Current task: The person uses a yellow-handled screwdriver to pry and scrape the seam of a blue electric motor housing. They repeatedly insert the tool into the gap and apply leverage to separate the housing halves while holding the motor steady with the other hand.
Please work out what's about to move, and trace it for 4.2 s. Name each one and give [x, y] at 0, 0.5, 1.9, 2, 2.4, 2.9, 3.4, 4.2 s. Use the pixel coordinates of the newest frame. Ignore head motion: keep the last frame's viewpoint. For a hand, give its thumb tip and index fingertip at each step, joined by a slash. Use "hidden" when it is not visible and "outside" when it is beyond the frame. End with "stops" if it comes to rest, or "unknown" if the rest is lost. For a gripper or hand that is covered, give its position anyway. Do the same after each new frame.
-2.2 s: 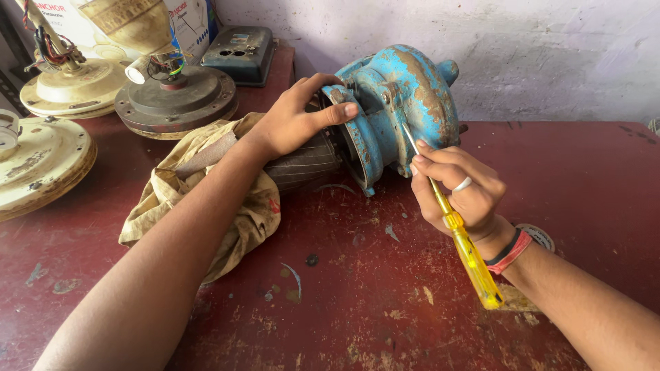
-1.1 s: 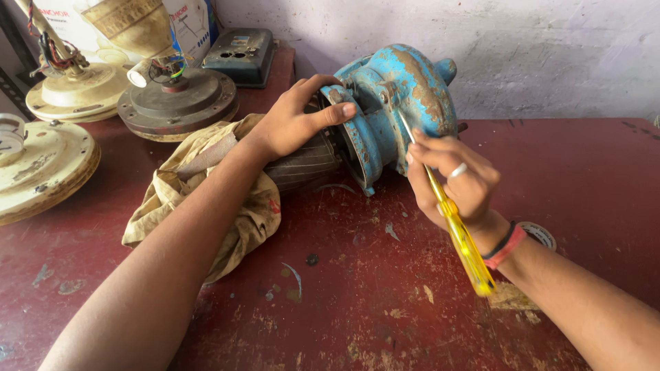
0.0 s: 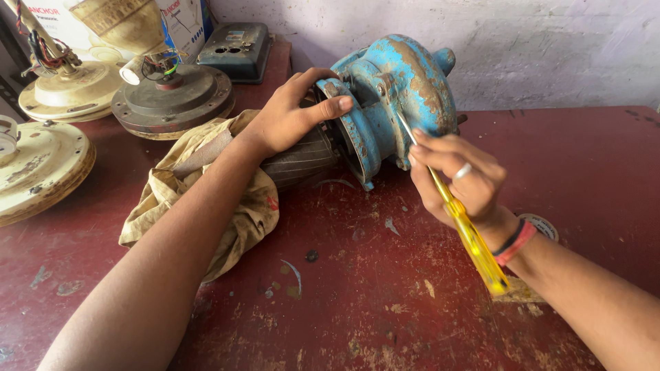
yellow-handled screwdriver: [454, 207] [455, 211] [462, 213] [457, 210] [453, 201] [458, 220] [445, 204] [455, 206]

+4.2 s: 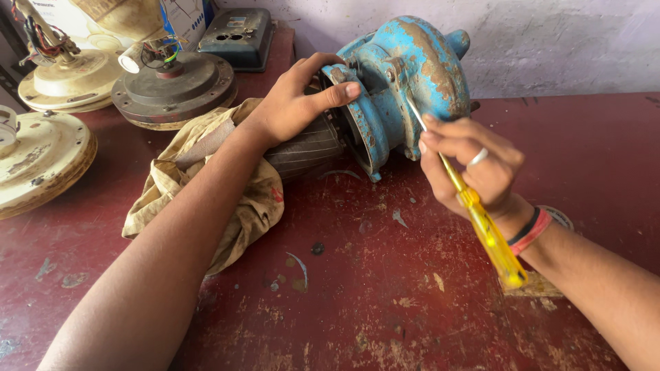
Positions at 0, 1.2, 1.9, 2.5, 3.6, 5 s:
yellow-handled screwdriver: [467, 197] [469, 201] [475, 202] [469, 191] [459, 210] [462, 214]
left hand: [355, 92]/[342, 59] [355, 91]/[339, 59] [356, 91]/[342, 61] [355, 92]/[341, 61] [415, 91]/[391, 102] [416, 114]/[435, 130]
right hand: [428, 140]/[432, 138] [427, 141]/[433, 140] [432, 145]/[436, 141] [430, 136]/[435, 133] [425, 153]/[429, 147] [440, 181]/[436, 167]

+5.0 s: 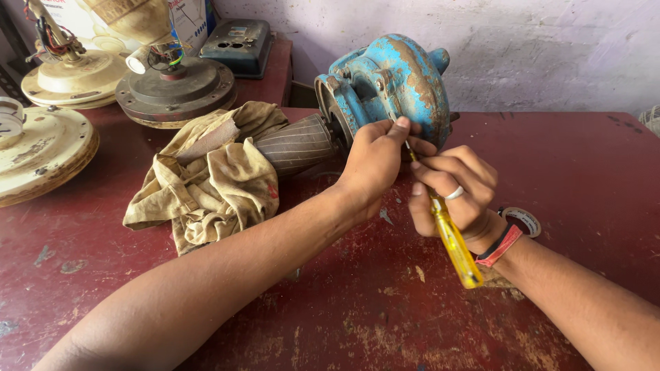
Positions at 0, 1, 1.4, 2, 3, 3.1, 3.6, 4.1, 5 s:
yellow-handled screwdriver: [438, 207] [451, 197] [453, 201] [454, 197] [445, 197] [446, 197] [446, 193] [447, 189] [453, 189]
left hand: [402, 120]/[419, 134] [412, 115]/[427, 130] [414, 121]/[430, 134] [414, 118]/[429, 130] [408, 123]/[422, 139] [410, 119]/[426, 135] [408, 113]/[424, 126] stops
right hand: [420, 178]/[417, 165] [437, 169]/[432, 162] [437, 170]/[432, 161] [437, 170]/[432, 161] [430, 171]/[425, 162] [432, 167]/[427, 159] [430, 162]/[427, 155] [428, 159]/[428, 151] [434, 155]/[435, 151]

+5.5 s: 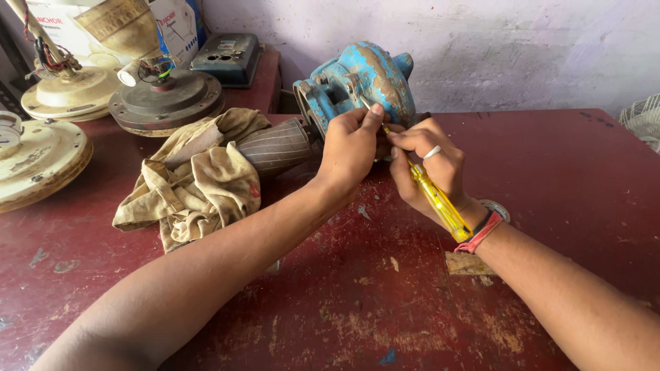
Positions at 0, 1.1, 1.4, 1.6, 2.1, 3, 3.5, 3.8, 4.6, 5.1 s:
yellow-handled screwdriver: [417, 173] outside outside outside [397, 5] [391, 5] [385, 10] [406, 1] [397, 6] [401, 6]
left hand: [379, 102]/[394, 119] [358, 113]/[351, 71] stops
right hand: [397, 147]/[396, 141] [379, 22]/[381, 22] [379, 22]/[378, 27] [371, 30]/[369, 32] [370, 33]/[369, 40] [366, 54]/[369, 55] [364, 55]/[368, 51] [372, 43]/[373, 46] [371, 45]/[374, 51] [377, 47]/[370, 59]

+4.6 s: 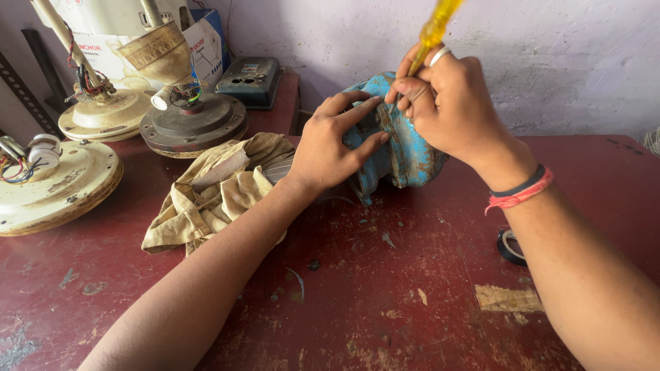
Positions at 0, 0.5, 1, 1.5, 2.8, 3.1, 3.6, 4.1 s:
yellow-handled screwdriver: [428, 39] [431, 39] [418, 43] [419, 42] [465, 225] [458, 227] [449, 214] [440, 211]
left hand: [382, 137]/[376, 101] [384, 137]/[376, 101] [383, 138]/[378, 100] [383, 139]/[378, 100] [369, 139]/[373, 100] stops
right hand: [400, 75]/[403, 81] [405, 77]/[398, 89] [396, 87]/[399, 86] [397, 83]/[397, 84] [428, 182]/[428, 174] [422, 183]/[423, 175] [416, 171]/[417, 164] [410, 170]/[412, 162]

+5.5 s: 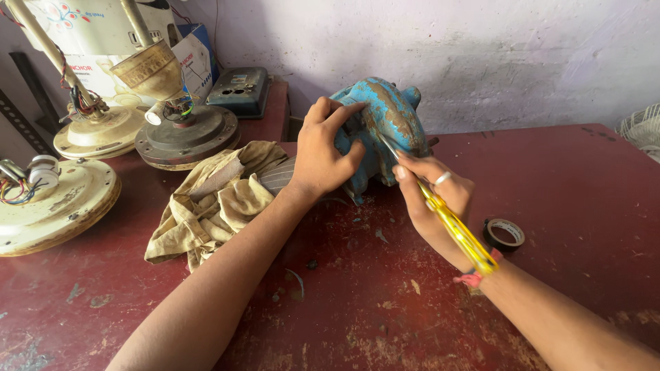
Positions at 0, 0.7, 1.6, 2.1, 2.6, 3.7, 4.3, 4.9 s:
yellow-handled screwdriver: [436, 203] [441, 208] [430, 200] [446, 55] [303, 40] [315, 62] [343, 70] [328, 65]
left hand: [357, 144]/[360, 105] [357, 143]/[361, 105] [358, 142]/[361, 102] [380, 123]/[383, 113] [365, 99]/[363, 96] [372, 107]/[358, 103] [380, 121]/[367, 115] [371, 109]/[358, 108]
right hand: [400, 168]/[399, 158] [404, 172]/[400, 158] [399, 171]/[397, 157] [418, 184]/[425, 178] [341, 266]/[349, 260] [437, 149]/[430, 157] stops

